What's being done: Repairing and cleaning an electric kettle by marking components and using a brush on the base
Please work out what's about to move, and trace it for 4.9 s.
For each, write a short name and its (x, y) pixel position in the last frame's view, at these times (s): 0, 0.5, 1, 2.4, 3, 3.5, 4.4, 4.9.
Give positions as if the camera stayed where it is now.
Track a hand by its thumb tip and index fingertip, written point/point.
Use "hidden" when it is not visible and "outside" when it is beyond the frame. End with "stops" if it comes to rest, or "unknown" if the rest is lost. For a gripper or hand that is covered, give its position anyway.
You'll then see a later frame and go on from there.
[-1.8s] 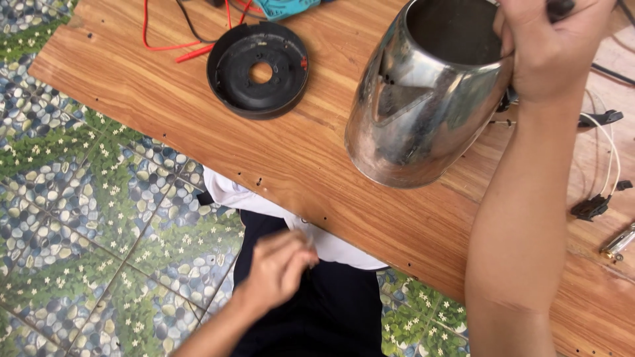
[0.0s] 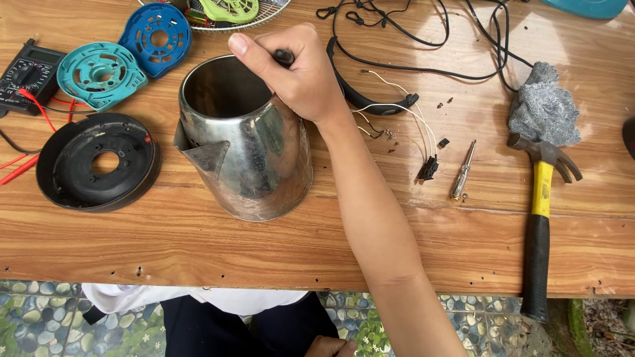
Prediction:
stainless steel kettle body: (245, 139) (245, 140) (245, 138) (245, 138) (279, 126) (284, 123) (292, 118) (299, 115)
paintbrush with grey and black handle: (284, 58) (284, 56) (282, 55) (289, 51) (336, 34) (343, 29) (353, 25) (367, 23)
right hand: (234, 41)/(290, 77) (234, 39)/(290, 79) (234, 37)/(279, 89) (242, 39)/(278, 91) (303, 18)/(320, 41) (305, 7)/(328, 65) (319, 3)/(338, 60) outside/(351, 57)

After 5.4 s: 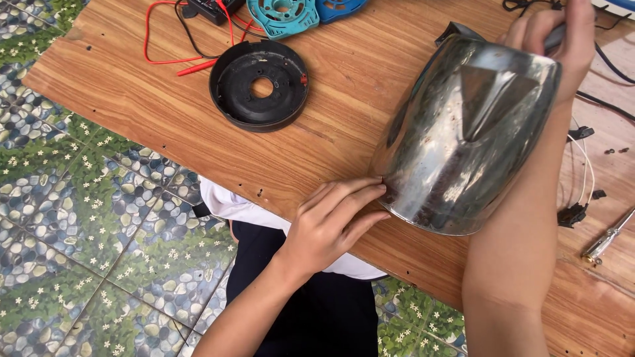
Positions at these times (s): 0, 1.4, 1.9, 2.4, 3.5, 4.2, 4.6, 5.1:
stainless steel kettle body: (466, 134) (420, 130) (437, 125) (439, 124) (389, 79) stops
paintbrush with grey and black handle: (556, 38) hidden (447, 245) hidden (494, 143) (459, 118) (459, 18) outside
left hand: (388, 218)/(382, 190) (403, 186)/(397, 102) (408, 165)/(412, 122) (409, 165)/(413, 121) (335, 47)/(362, 9) (250, 281)/(212, 253) (234, 223)/(210, 200) (211, 211)/(209, 208)

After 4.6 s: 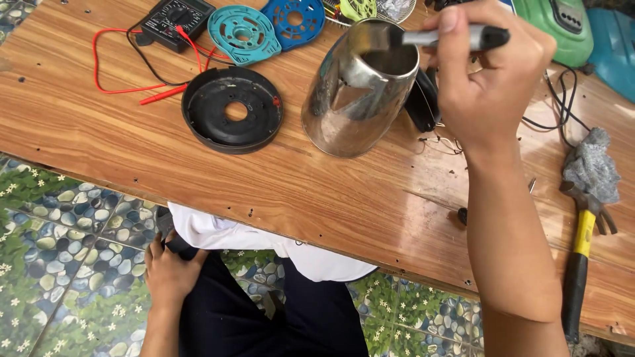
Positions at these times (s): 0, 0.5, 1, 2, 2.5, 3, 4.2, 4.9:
paintbrush with grey and black handle: (427, 39) (433, 19) (401, 52) outside (358, 11) (325, 29) (319, 65) (330, 90)
left hand: (206, 249)/(174, 229) (173, 242)/(167, 240) (177, 226)/(160, 239) (178, 220)/(165, 239) (172, 227)/(160, 242) (180, 237)/(164, 239) (173, 224)/(157, 238) (175, 227)/(164, 239)
right hand: (439, 16)/(417, 39) outside/(424, 21) (425, 18)/(411, 26) outside/(361, 9) outside outside (297, 66)/(333, 66) (314, 78)/(327, 75)

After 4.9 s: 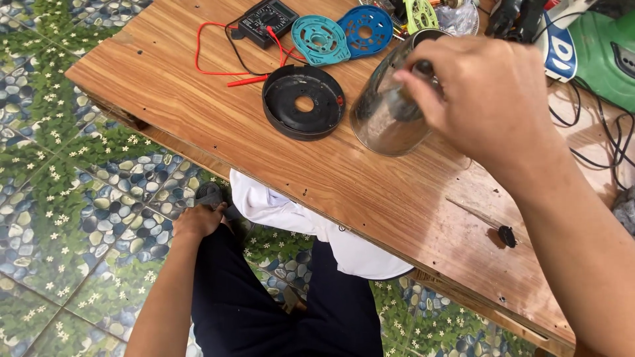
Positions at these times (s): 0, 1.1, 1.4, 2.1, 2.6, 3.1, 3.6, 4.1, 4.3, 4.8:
paintbrush with grey and black handle: (412, 87) (430, 114) (415, 118) (403, 99) (412, 137) (422, 143) (459, 129) (489, 122) (487, 129) (460, 142)
left hand: (227, 203)/(213, 213) (225, 206)/(207, 221) (225, 205)/(210, 221) (224, 205)/(207, 221) (224, 201)/(209, 218) (217, 204)/(209, 212) stops
right hand: (400, 75)/(411, 74) (417, 110)/(415, 112) (409, 116)/(410, 118) (396, 98)/(396, 96) (397, 137)/(399, 136) (419, 143)/(422, 137) (478, 128)/(465, 127) (524, 113)/(508, 118) (514, 118)/(506, 122) (476, 132)/(469, 131)

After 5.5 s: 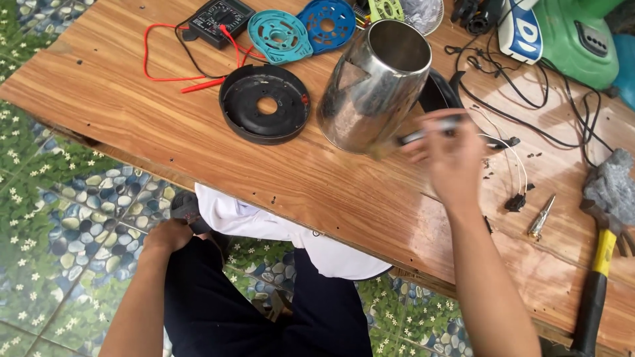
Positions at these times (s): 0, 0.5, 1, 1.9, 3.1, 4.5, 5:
paintbrush with grey and black handle: (417, 135) (409, 134) (420, 134) (406, 132) (446, 127) (448, 129) (442, 126)
right hand: (430, 125)/(428, 121) (408, 130)/(410, 131) (432, 127)/(428, 124) (411, 122)/(415, 123) (457, 117)/(459, 111) (446, 133)/(442, 131) (470, 114)/(471, 118)

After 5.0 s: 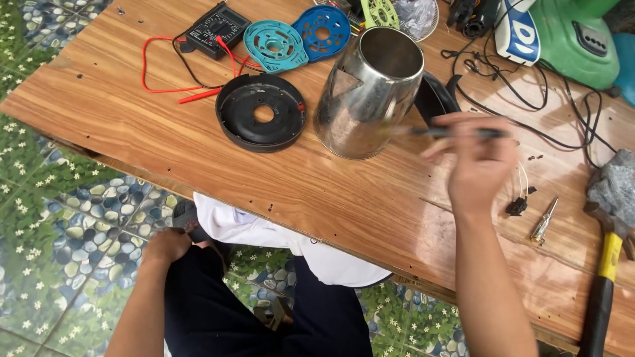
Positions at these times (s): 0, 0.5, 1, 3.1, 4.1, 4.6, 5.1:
stainless steel kettle body: (367, 93) (367, 93) (367, 93) (367, 93) (367, 93) (367, 93) (359, 58)
paintbrush with grey and black handle: (437, 132) (456, 123) (450, 116) hidden hidden (291, 255) (389, 119)
left hand: (186, 232)/(182, 240) (182, 237)/(186, 235) (184, 242)/(188, 231) (199, 240)/(198, 245) (183, 256)/(182, 255) (288, 258)/(280, 251) (350, 30)/(344, 21)
right hand: (463, 120)/(465, 123) (502, 123)/(496, 124) (482, 135)/(483, 127) (296, 308)/(302, 309) unknown

